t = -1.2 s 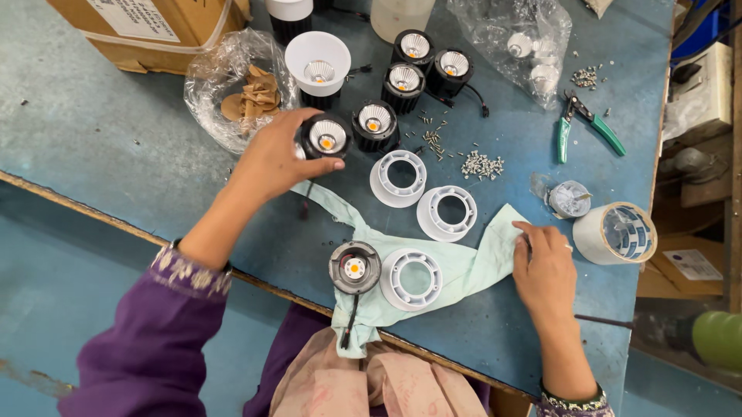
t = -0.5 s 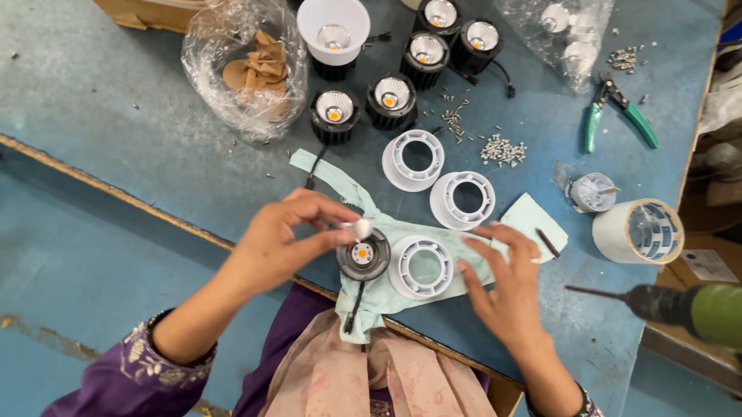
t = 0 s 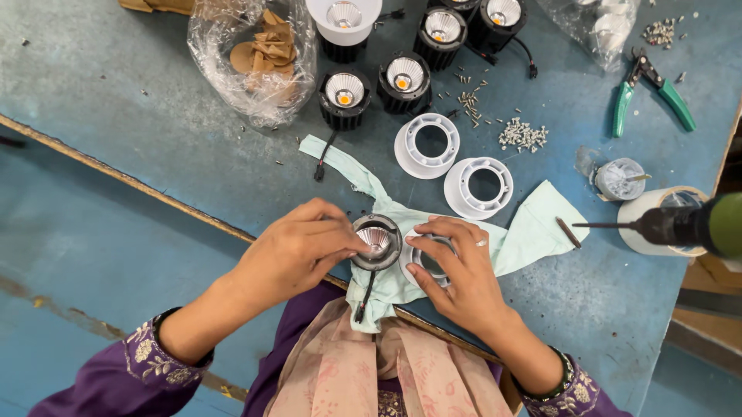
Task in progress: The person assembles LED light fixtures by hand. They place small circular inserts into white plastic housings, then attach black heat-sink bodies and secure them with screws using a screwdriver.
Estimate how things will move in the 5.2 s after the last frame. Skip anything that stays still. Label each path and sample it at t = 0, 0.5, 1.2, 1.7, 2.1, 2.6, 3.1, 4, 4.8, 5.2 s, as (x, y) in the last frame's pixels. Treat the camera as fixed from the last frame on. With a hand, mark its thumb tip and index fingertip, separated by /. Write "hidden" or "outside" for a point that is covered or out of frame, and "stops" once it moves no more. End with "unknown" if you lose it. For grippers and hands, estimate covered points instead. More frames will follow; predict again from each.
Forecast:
small silver reflector cup: (372, 242) (374, 241) (374, 238) (377, 250) (379, 247) (382, 247) (377, 248) (297, 216) stops
left hand: (350, 255)/(364, 245) (368, 267)/(365, 255) (365, 261)/(377, 210) (369, 271)/(394, 235) (372, 268)/(391, 234) (374, 268)/(386, 237) (368, 261)/(380, 236) (302, 241)/(305, 194) (301, 246)/(305, 199) (298, 246)/(303, 201)
right hand: (410, 268)/(410, 239) (408, 268)/(408, 241) (405, 278)/(408, 242) (404, 283)/(407, 247) (406, 282)/(408, 248) (405, 283)/(407, 246) (402, 281)/(405, 244) (384, 288)/(401, 250) (382, 273)/(389, 234) (380, 274)/(390, 237)

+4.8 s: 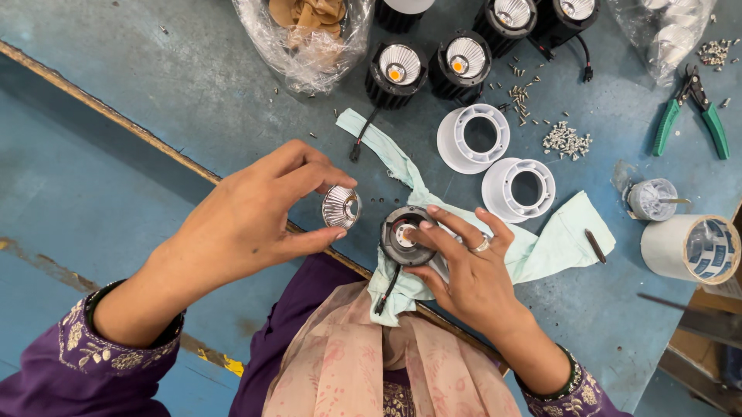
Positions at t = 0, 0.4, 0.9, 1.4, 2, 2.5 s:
small silver reflector cup: (341, 207) (338, 209) (406, 244) (416, 248) stops
left hand: (340, 236)/(350, 185) (337, 237)/(348, 186) (401, 268)/(420, 227) (393, 262)/(408, 240) (405, 267)/(416, 244) (405, 264)/(425, 233)
right hand: (410, 268)/(430, 231) (407, 269)/(431, 234) (446, 274)/(506, 237) (456, 277)/(516, 237) (458, 279)/(513, 241) (453, 285)/(507, 249)

